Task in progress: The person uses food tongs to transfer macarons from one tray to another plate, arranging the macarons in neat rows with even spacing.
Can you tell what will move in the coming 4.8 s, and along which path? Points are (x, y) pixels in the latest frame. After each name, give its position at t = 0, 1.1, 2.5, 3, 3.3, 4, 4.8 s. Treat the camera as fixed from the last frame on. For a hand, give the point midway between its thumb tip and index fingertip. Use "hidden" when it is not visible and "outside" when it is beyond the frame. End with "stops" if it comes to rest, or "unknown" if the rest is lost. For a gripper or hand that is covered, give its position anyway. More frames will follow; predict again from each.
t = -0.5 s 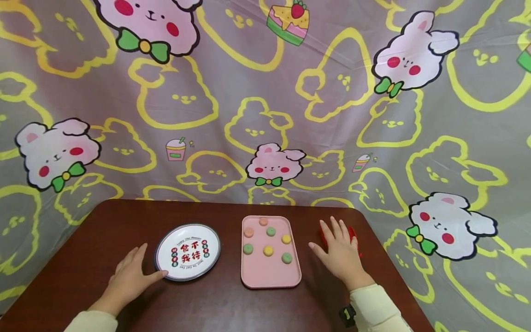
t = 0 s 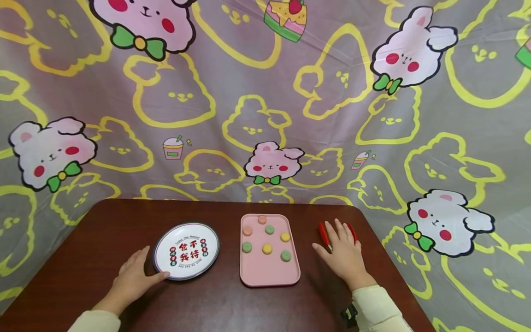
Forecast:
right hand: (320, 234) (333, 238) (341, 251) (340, 252) (340, 254) (347, 255) (347, 263)

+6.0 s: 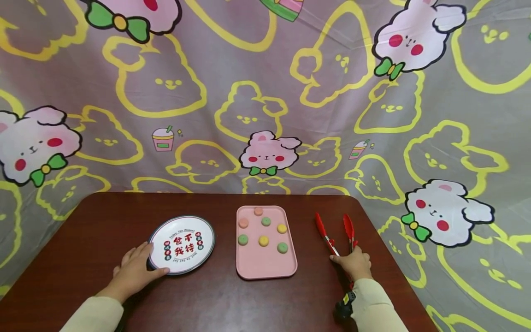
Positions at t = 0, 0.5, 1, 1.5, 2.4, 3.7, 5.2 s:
red food tongs: (344, 247) (343, 247) (344, 248) (345, 248) (345, 247) (336, 239) (329, 239)
right hand: (344, 255) (342, 259) (344, 262) (345, 260) (347, 259) (345, 246) (338, 245)

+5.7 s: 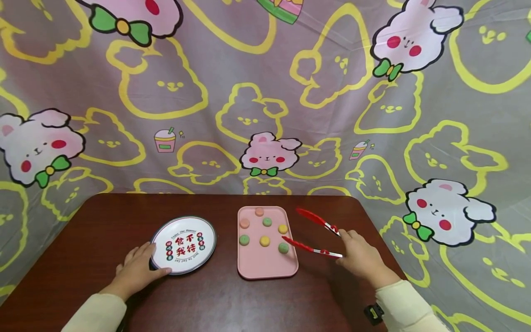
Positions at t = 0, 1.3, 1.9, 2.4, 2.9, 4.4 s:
red food tongs: (329, 241) (328, 251) stops
right hand: (339, 249) (336, 258) (334, 260) (332, 260) (331, 256) (328, 255)

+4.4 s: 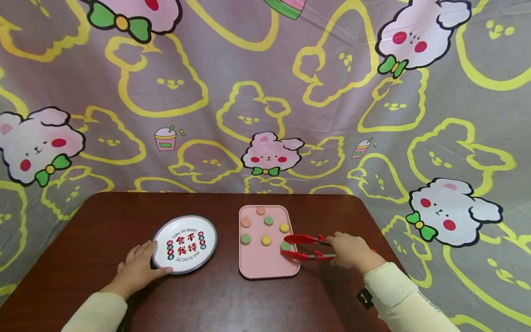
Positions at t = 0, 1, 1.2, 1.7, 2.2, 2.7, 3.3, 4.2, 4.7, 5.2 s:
red food tongs: (326, 249) (325, 247) (325, 247) (326, 244) (321, 239) (314, 231) (300, 230) (275, 231) (264, 231) (253, 229)
green macaron: (285, 246) (286, 245) (286, 244) (286, 238) (281, 231) (272, 221) (259, 220) (234, 222) (223, 222) (213, 220)
right hand: (330, 254) (329, 253) (329, 253) (329, 251) (325, 246) (317, 239) (302, 237) (278, 237) (266, 237) (257, 234)

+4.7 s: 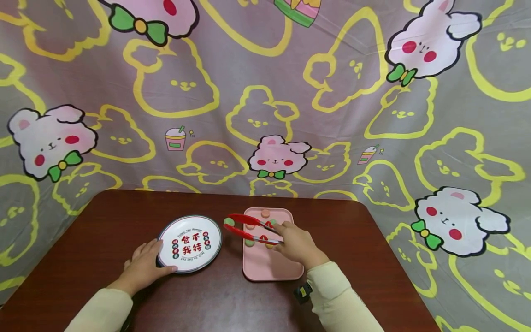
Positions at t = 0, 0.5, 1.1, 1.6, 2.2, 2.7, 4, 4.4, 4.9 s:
red food tongs: (269, 232) (259, 230) (247, 229) (239, 231) (232, 228) (227, 228) (219, 232) stops
green macaron: (229, 222) (219, 220) (209, 220) (202, 223) (197, 220) (193, 221) (189, 224) stops
right hand: (271, 239) (262, 236) (250, 237) (242, 237) (236, 232) (231, 234) (227, 237) stops

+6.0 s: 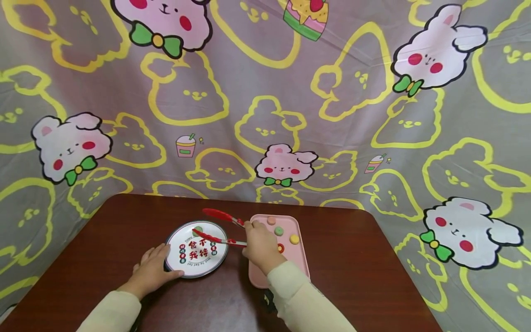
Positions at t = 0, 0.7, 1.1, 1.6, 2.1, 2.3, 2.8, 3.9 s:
red food tongs: (236, 232) (243, 234) (249, 235) (257, 238) (266, 241) (271, 243) (280, 247) (295, 255)
right hand: (245, 237) (253, 239) (260, 239) (269, 239) (279, 245) (283, 247) (293, 251) (307, 262)

